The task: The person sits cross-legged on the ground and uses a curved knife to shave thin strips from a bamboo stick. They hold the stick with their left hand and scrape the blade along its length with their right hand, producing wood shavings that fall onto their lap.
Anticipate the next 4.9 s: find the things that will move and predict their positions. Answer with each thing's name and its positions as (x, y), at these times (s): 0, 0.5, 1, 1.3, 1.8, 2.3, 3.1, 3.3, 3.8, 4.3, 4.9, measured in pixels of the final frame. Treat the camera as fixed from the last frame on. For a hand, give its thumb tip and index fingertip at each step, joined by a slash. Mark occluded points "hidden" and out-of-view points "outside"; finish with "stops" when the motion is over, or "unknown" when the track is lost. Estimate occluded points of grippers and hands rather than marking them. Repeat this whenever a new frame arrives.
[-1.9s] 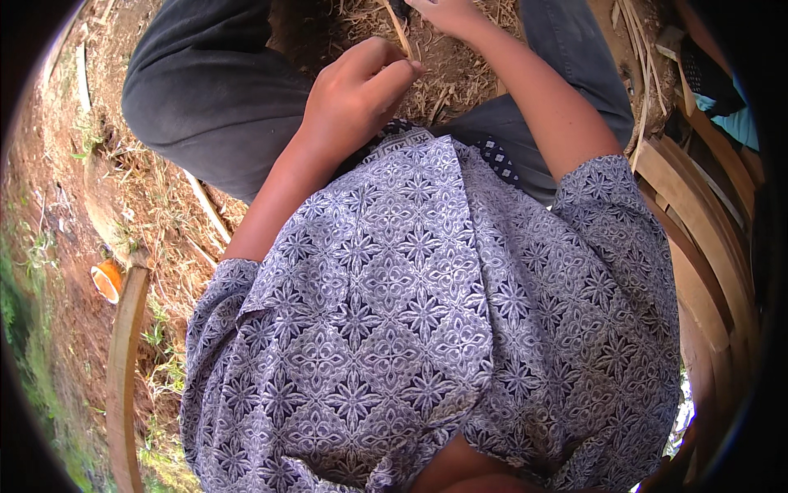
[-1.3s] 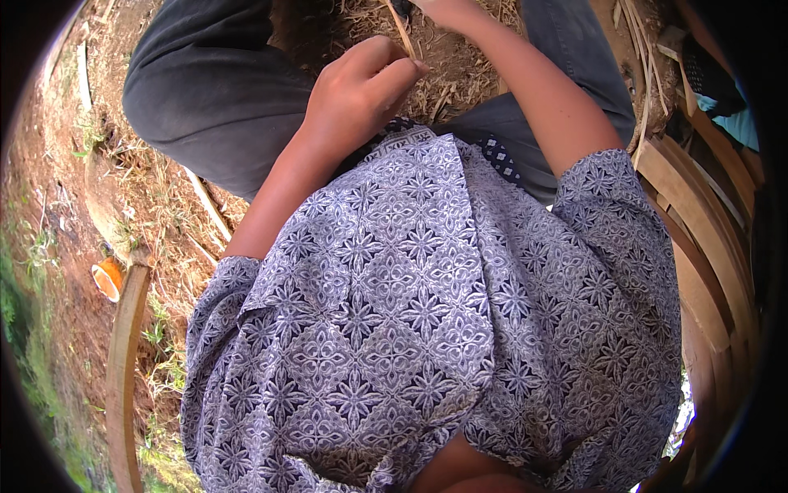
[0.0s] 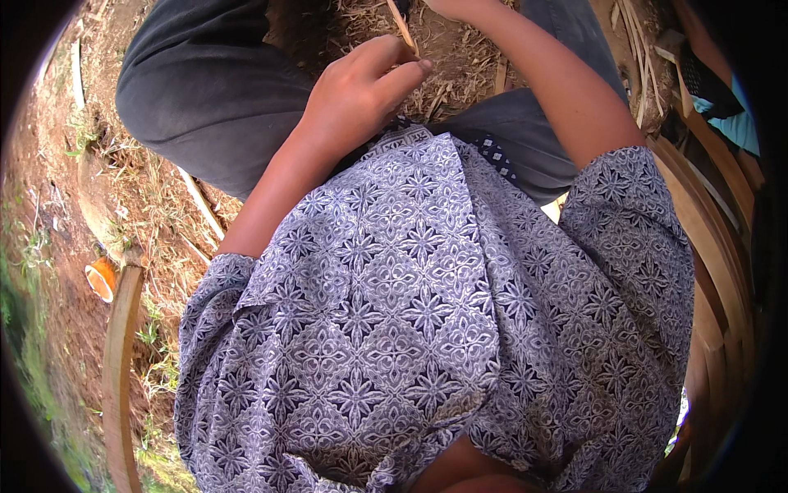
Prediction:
thin bamboo stick: (403, 27) (405, 27) (409, 35) stops
curved knife with wooden handle: hidden (459, 26) (432, 30) (423, 23) (420, 4) (426, 29) (416, 17) (414, 14) (409, 8) (415, 20) (413, 13)
left hand: (399, 82)/(423, 68) (401, 82)/(428, 67) (403, 85)/(434, 69) (407, 96)/(435, 82) (410, 96)/(436, 79) (408, 94)/(438, 78) (404, 96)/(436, 78) (403, 95)/(436, 76) (402, 98)/(435, 81) stops
right hand: outside (436, 0)/(440, 14) (440, 30)/(458, 33) (437, 24)/(455, 27) (434, 5)/(446, 10) (437, 31)/(454, 39) (441, 7)/(453, 16) (434, 15)/(447, 24) (420, 9)/(433, 17) (422, 21)/(436, 32) (426, 1)/(434, 16)

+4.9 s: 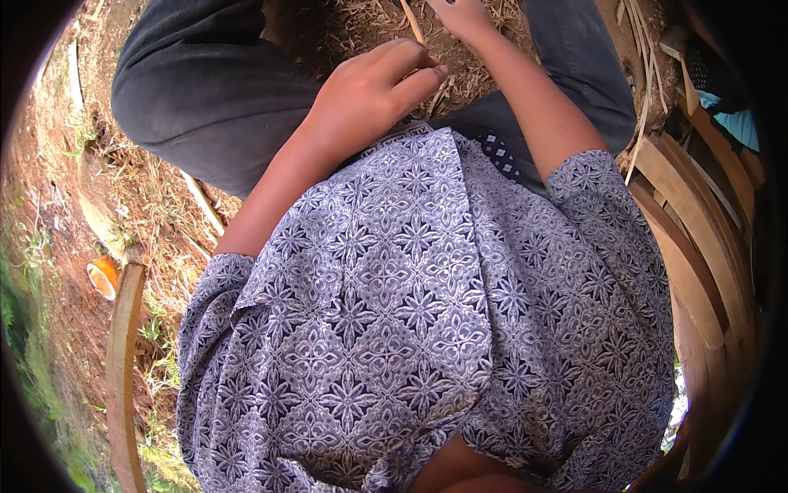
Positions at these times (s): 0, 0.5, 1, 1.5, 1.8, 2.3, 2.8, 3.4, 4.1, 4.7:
thin bamboo stick: (414, 25) (416, 24) (419, 25) (400, 22) (394, 17) (389, 29) (382, 30) (384, 30) stops
curved knife with wooden handle: (413, 6) (411, 1) (462, 27) (457, 53) (453, 47) (442, 53) (401, 36) (391, 44) stops
left hand: (406, 94)/(436, 76) (414, 89)/(438, 71) (421, 95)/(446, 78) (394, 73)/(419, 57) (386, 66)/(410, 56) (381, 81)/(405, 67) (364, 70)/(390, 61) (363, 69)/(390, 59) (372, 70)/(397, 59) (377, 74)/(401, 62)
right hand: outside/(434, 10) (416, 2)/(430, 13) (450, 5)/(449, 21) (455, 42)/(447, 39) (452, 35)/(444, 33) (441, 40)/(433, 35) (409, 39)/(410, 45) (397, 49)/(407, 56) (400, 53)/(411, 54) (405, 48)/(421, 56)

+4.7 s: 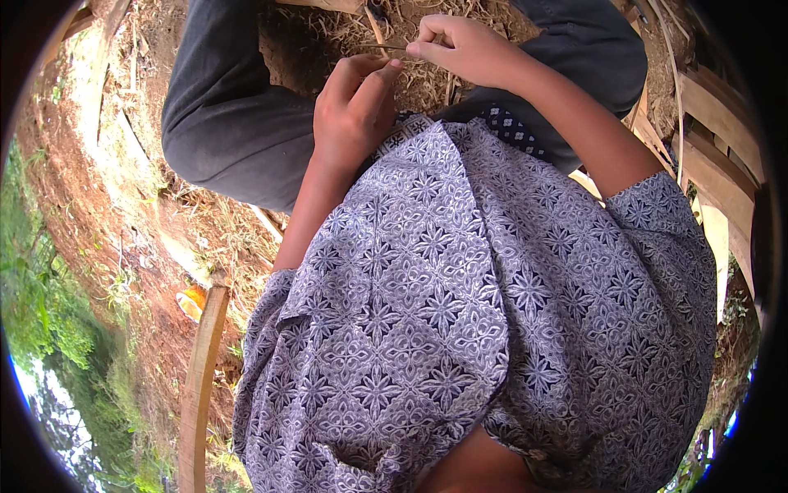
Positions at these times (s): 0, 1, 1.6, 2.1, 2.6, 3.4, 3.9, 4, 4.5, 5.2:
thin bamboo stick: (379, 38) (381, 38) (379, 34) (374, 37) (261, 55) (318, 53) (332, 50) (339, 47) (354, 61) (352, 50)
curved knife with wooden handle: (401, 48) (395, 35) (377, 14) (423, 25) (368, 25) (419, 24) (425, 8) (398, 14) (382, 16) (392, 15)
left hand: (387, 80)/(400, 63) (386, 77)/(401, 66) (386, 78)/(400, 65) (370, 77)/(383, 61) (175, 69)/(172, 54) (207, 13)/outside (225, 3)/outside outside (281, 1)/outside (349, 49)/(371, 56)
right hand: (410, 47)/(430, 51) (402, 34)/(420, 38) (385, 17)/(402, 19) (390, 4)/(401, 3) (360, 49)/(363, 43) (409, 65)/(404, 70) (378, 19)/(366, 19) (353, 39)/(346, 37) (339, 34)/(347, 37) (357, 15)/(364, 26)

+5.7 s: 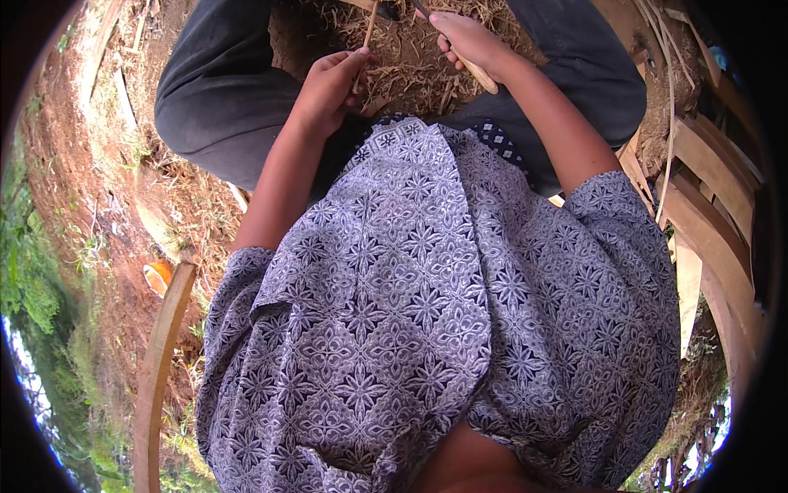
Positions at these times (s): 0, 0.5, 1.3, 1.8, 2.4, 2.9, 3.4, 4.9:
thin bamboo stick: (369, 30) (369, 37) (376, 37) (377, 31) (382, 36) (386, 39) (385, 37) (380, 38)
curved knife with wooden handle: (443, 35) (392, 46) (412, 20) (389, 38) (393, 41) (394, 41) (395, 41) (390, 28)
left hand: (365, 50)/(375, 61) (369, 50)/(372, 61) (377, 50)/(380, 62) (379, 52)/(381, 64) (386, 53)/(390, 64) (390, 57)/(394, 68) stops
right hand: (431, 23)/(425, 26) (402, 50)/(401, 44) (420, 22)/(426, 23) (400, 37)/(408, 37) (403, 38)/(409, 36) (411, 15)/(420, 18) (406, 40)/(415, 38) (398, 31)/(410, 29)

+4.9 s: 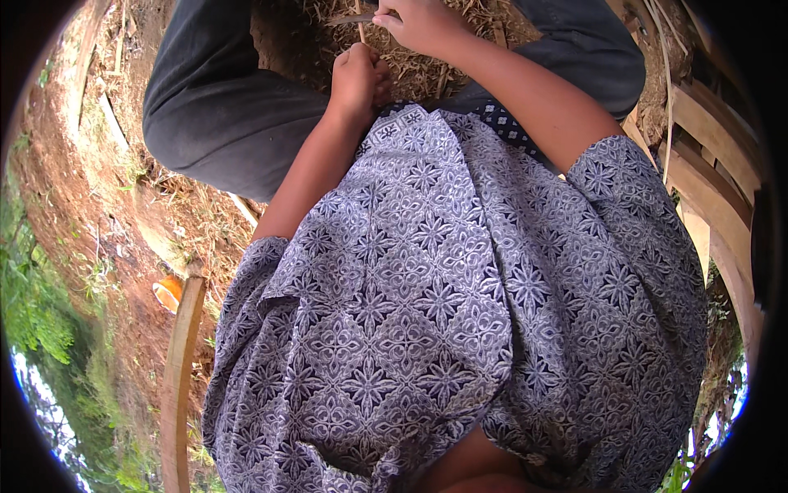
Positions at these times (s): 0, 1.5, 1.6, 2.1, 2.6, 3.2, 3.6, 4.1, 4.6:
thin bamboo stick: (361, 28) (380, 29) (375, 26) (370, 23) (373, 32) stops
curved knife with wooden handle: (369, 18) hidden hidden (374, 6) (385, 19) (382, 15) stops
left hand: (370, 50)/(374, 58) (386, 40)/(393, 56) (382, 37)/(389, 52) (376, 35)/(381, 48) (377, 40)/(384, 53) (386, 42)/(393, 53) stops
right hand: (378, 19)/(390, 17) outside (395, 1)/(402, 0) (386, 2)/(395, 2) (392, 17)/(402, 14) outside (390, 11)/(401, 8) outside (393, 10)/(403, 6)

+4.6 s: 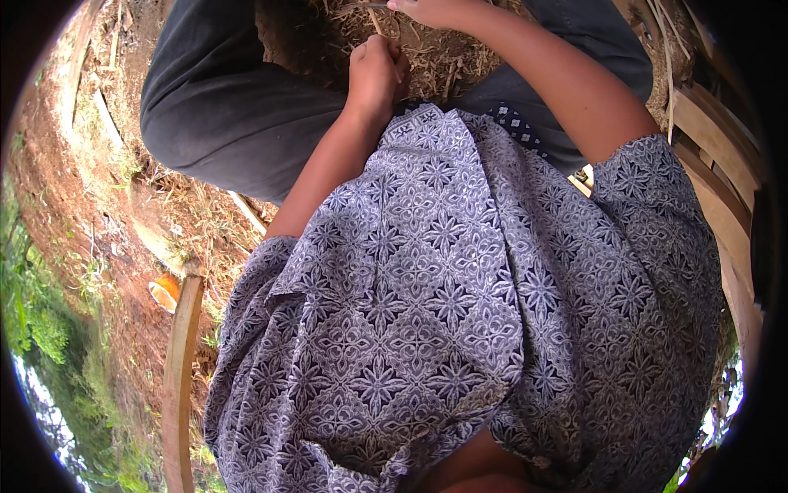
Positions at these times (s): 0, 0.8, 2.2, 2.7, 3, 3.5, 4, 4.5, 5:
thin bamboo stick: (377, 26) (373, 26) (331, 28) outside (379, 4) (343, 51) (396, 28) (407, 19) (374, 61)
curved knife with wooden handle: (382, 5) hidden (333, 4) outside outside outside outside outside outside
left hand: (387, 40)/(396, 53) (382, 42)/(395, 50) (340, 52)/(345, 66) (353, 68)/(358, 107) (379, 82)/(372, 112) (321, 90)/(338, 140) (381, 111)/(373, 142) (393, 102)/(385, 113) (347, 86)/(429, 100)
right hand: (392, 6)/(402, 2) (388, 4)/(398, 2) outside outside outside outside outside outside outside

